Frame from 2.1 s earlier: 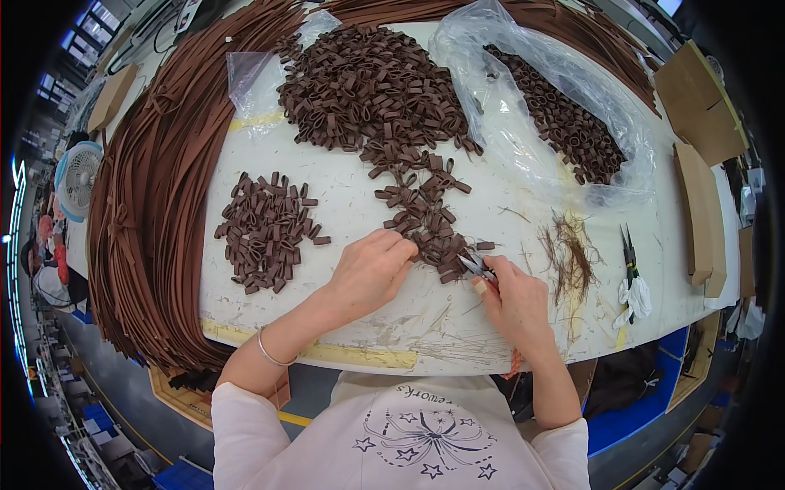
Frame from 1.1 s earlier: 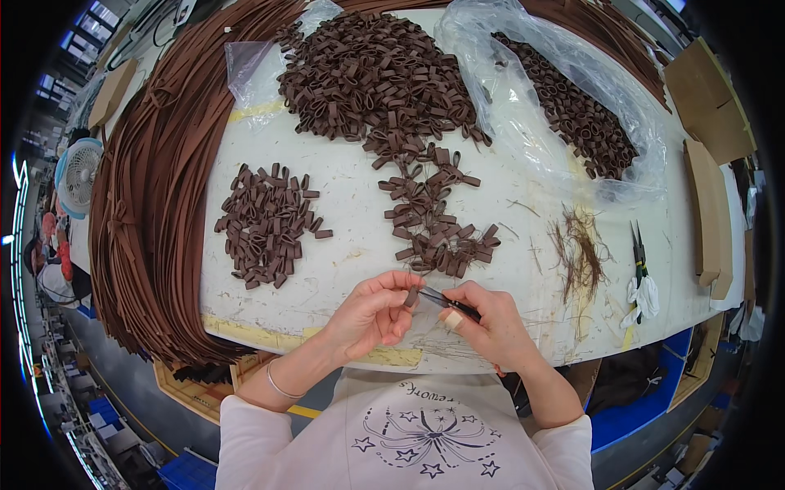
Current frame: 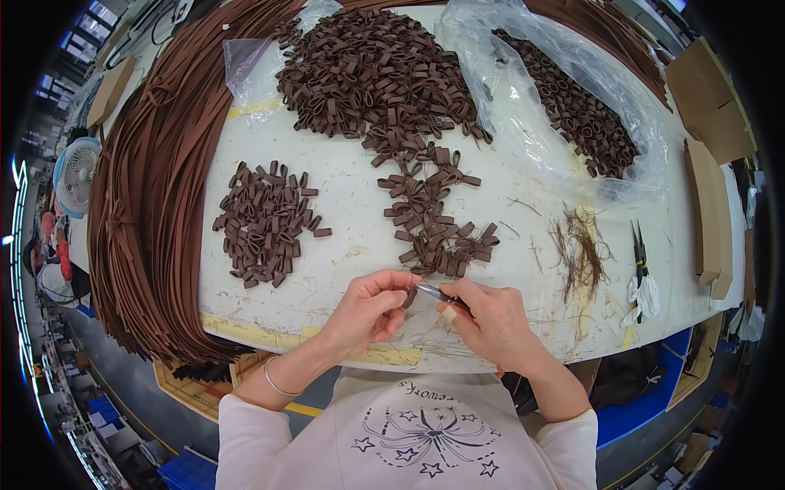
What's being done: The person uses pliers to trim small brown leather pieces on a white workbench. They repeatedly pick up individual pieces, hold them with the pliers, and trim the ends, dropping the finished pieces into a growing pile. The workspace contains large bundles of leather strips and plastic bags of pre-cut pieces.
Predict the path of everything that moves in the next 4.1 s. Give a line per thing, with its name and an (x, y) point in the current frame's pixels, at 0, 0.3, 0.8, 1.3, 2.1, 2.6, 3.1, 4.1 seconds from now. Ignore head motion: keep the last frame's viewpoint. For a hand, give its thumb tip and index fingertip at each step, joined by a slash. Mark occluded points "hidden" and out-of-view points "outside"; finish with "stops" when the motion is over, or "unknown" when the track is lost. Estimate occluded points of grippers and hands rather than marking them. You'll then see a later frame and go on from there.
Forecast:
thread snips with red and black handle: (446, 298) (441, 310) (429, 315) (445, 285) (477, 277) (493, 273) (464, 292) (442, 290)
small brown leather loop: (410, 296) (405, 302) (398, 306) (392, 298) hidden hidden hidden hidden
small brown leather loop: hidden hidden hidden hidden hidden hidden (408, 222) (409, 287)
left hand: (402, 298)/(419, 286) (397, 297)/(402, 272) (389, 299)/(403, 268) (382, 301)/(368, 264) (412, 254)/(418, 243) (357, 249)/(355, 243) (403, 249)/(402, 241) (401, 282)/(414, 275)
right hand: (445, 311)/(451, 298) (442, 312)/(438, 312) (433, 310)/(430, 318) (447, 298)/(455, 283) (475, 292)/(488, 275) (490, 286)/(500, 270) (461, 303)/(471, 287) (440, 301)/(445, 286)

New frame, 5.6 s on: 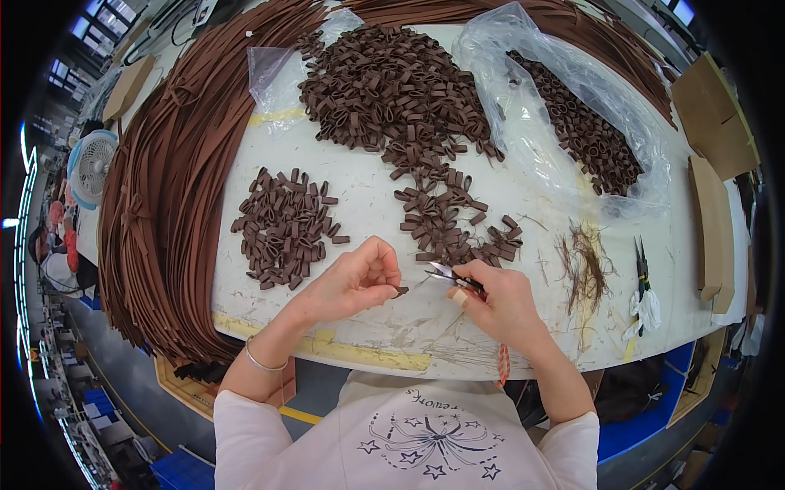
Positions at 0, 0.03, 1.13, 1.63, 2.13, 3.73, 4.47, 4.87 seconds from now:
thread snips with red and black handle: (457, 279) (457, 278) (439, 307) (439, 306) (444, 310) (458, 304) (458, 297) (435, 288)
left hand: (391, 293)/(390, 274) (390, 292)/(389, 274) (397, 295)/(397, 278) (397, 297)/(401, 279) (394, 290)/(395, 281) (409, 282)/(422, 278) (408, 285)/(421, 274) (403, 286)/(409, 247)
right hand: (456, 294)/(462, 276) (457, 293)/(464, 274) (435, 319)/(438, 295) (435, 317)/(439, 294) (438, 324)/(441, 301) (452, 314)/(457, 298) (450, 304)/(452, 295) (444, 295)/(442, 298)

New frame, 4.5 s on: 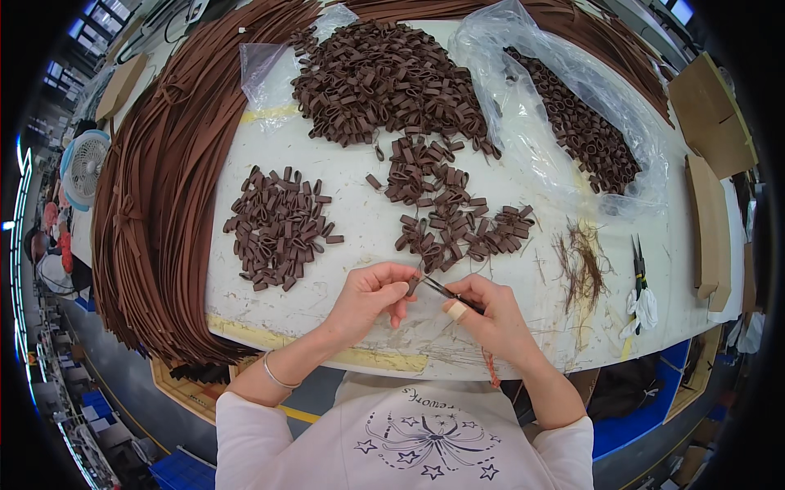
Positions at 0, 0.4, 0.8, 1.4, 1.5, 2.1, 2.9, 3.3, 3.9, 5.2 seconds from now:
thread snips with red and black handle: (454, 296) (431, 288) (435, 290) (490, 300) (475, 302) (465, 305) (439, 306) (444, 303) (421, 303) (437, 316)
small brown leather loop: hidden hidden hidden hidden hidden (404, 276) (405, 306) (404, 302) (399, 303) (406, 313)
left hand: (403, 285)/(416, 274) (398, 286)/(404, 247) (394, 279)/(399, 247) (305, 232)/(302, 222) (334, 205)/(334, 195) (400, 267)/(400, 264) (395, 300)/(411, 291) (395, 297)/(409, 285) (396, 300)/(405, 264) (400, 305)/(413, 277)
right hand: (446, 303)/(448, 294) (440, 295)/(438, 298) (436, 292)/(434, 291) (476, 309)/(478, 295) (466, 312)/(469, 295) (456, 318)/(462, 299) (436, 319)/(437, 302) (441, 314)/(441, 298) (431, 312)/(423, 309) (434, 327)/(437, 304)

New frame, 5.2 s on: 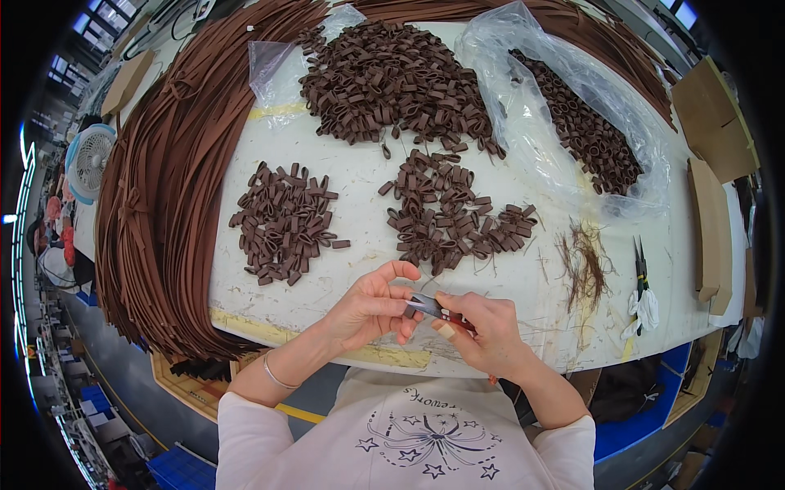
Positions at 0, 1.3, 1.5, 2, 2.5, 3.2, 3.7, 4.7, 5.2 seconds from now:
thread snips with red and black handle: (442, 312) (455, 321) (456, 318) (464, 324) (485, 318) (493, 319) (494, 325) (522, 312) (458, 271)
small brown leather loop: (411, 309) (427, 315) (428, 316) (416, 305) (352, 251) hidden hidden hidden hidden
heap of brown leather loops: (446, 216) (446, 216) (446, 216) (446, 216) (446, 216) (471, 220) (481, 208) (439, 185) (439, 185)
left hand: (405, 300)/(418, 274) (420, 310)/(424, 279) (421, 309)/(423, 278) (405, 305)/(400, 270) (353, 264)/(355, 251) (447, 211)/(432, 176) (419, 190)/(440, 171) (481, 247)/(481, 237) (438, 288)/(443, 282)
right hand: (438, 323)/(442, 300) (452, 330)/(458, 305) (456, 325)/(463, 302) (455, 331)/(464, 305) (472, 326)/(482, 302) (484, 328)/(494, 306) (485, 335)/(495, 312) (509, 321)/(519, 299) (455, 288)/(447, 282)

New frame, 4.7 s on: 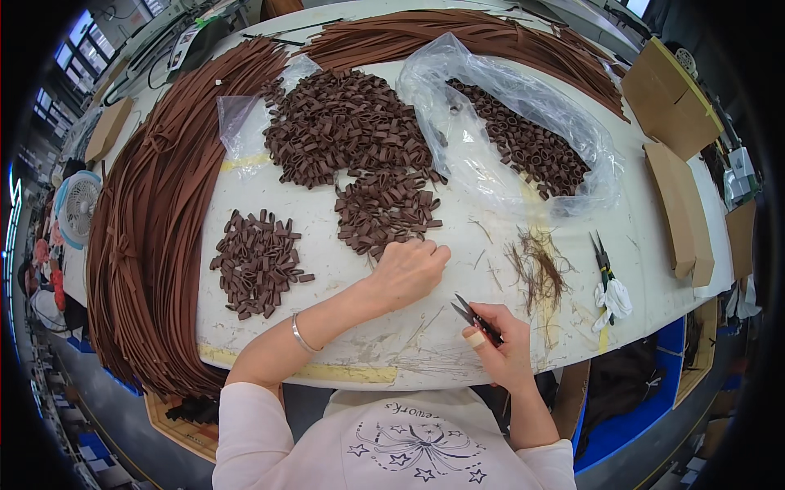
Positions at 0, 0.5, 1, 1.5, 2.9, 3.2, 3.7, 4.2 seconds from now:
thread snips with red and black handle: (477, 320) (412, 291) (465, 298) (429, 303) (431, 325) stops
small brown leather loop: hidden hidden (388, 271) (409, 308) (400, 311) stops
left hand: (435, 267)/(433, 258) (396, 309)/(400, 302) (384, 277)/(383, 266) (403, 316)/(398, 311) (397, 319)/(404, 301) (400, 320)/(407, 304) stops
right hand: (465, 330)/(473, 309) (410, 306)/(404, 302) (447, 305)/(456, 314) (414, 310)/(416, 307) (425, 336)/(431, 316) stops

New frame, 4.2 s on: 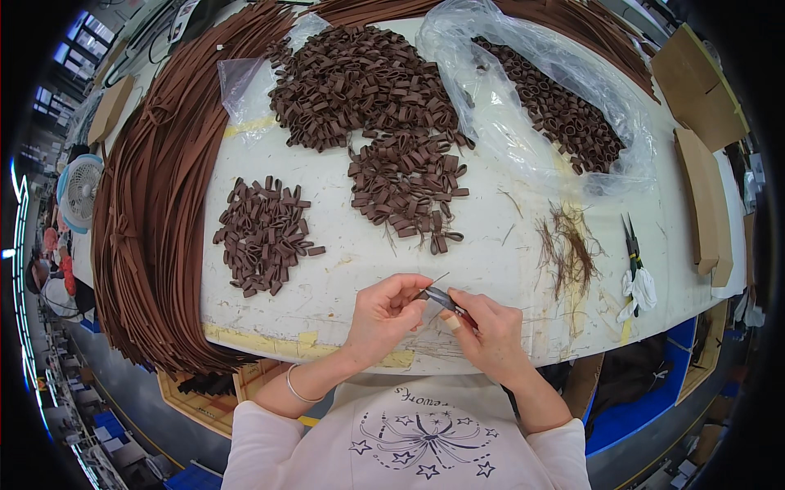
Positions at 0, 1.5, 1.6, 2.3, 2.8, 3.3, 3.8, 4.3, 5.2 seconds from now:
thread snips with red and black handle: (450, 305) (465, 304) (460, 302) (460, 310) (453, 299) (456, 300) (455, 303) (456, 295) (456, 248)
small brown leather loop: (421, 295) (426, 294) (430, 297) (418, 279) (420, 291) (421, 293) (421, 301) (380, 289) hidden
left hand: (420, 305)/(429, 283) (422, 301)/(414, 264) (425, 304)/(419, 268) (409, 275)/(427, 266) (412, 285)/(430, 272) (413, 289)/(432, 274) (411, 295)/(436, 284) (369, 287)/(370, 274) outside
right hand: (447, 314)/(454, 293) (439, 312)/(452, 293) (438, 308)/(450, 292) (449, 324)/(458, 300) (444, 309)/(454, 284) (449, 311)/(458, 285) (449, 316)/(450, 296) (454, 305)/(459, 264) (459, 262)/(463, 242)

